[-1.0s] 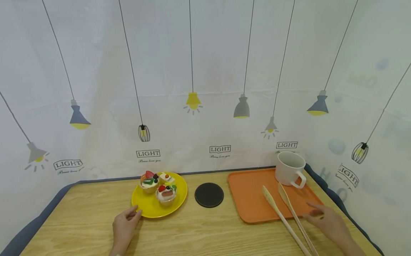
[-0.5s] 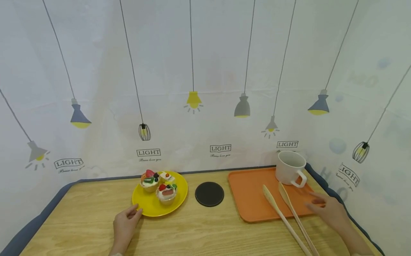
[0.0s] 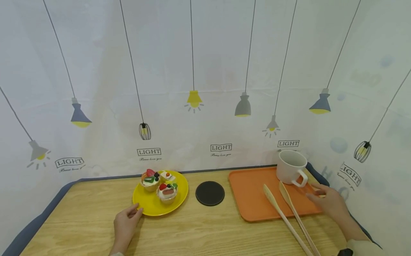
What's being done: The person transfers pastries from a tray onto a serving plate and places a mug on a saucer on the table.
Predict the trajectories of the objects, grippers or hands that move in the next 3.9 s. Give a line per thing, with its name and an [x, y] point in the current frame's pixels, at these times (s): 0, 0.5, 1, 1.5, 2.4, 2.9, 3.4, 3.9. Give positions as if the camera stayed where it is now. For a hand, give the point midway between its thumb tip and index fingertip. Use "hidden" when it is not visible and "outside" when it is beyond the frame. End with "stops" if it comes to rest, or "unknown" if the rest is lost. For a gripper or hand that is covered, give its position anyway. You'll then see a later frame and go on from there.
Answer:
right hand: [304, 186] [304, 177] [302, 176] [298, 175] stops

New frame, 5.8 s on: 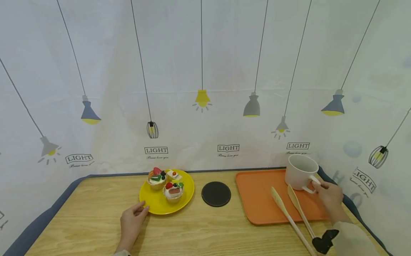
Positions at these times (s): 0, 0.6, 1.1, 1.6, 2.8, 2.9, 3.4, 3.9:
white mug: [301, 171] [301, 172] [302, 169] [300, 162] [285, 159] [284, 161] [276, 162] [271, 163]
left hand: [150, 201] [150, 201] [150, 201] [149, 201] [160, 182] [164, 182] [188, 183] [204, 190]
right hand: [311, 181] [311, 180] [314, 176] [312, 171] [299, 166] [298, 167] [290, 168] [284, 169]

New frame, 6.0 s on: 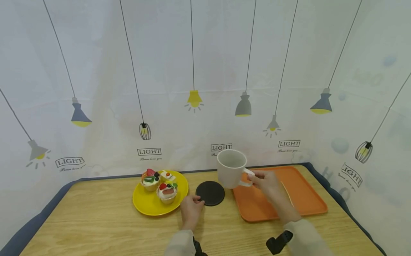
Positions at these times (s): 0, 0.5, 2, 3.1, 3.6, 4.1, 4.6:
white mug: [231, 169] [224, 172] [211, 177] stops
right hand: [247, 173] [239, 175] [226, 180] [226, 183] [226, 182] [230, 181] [239, 181]

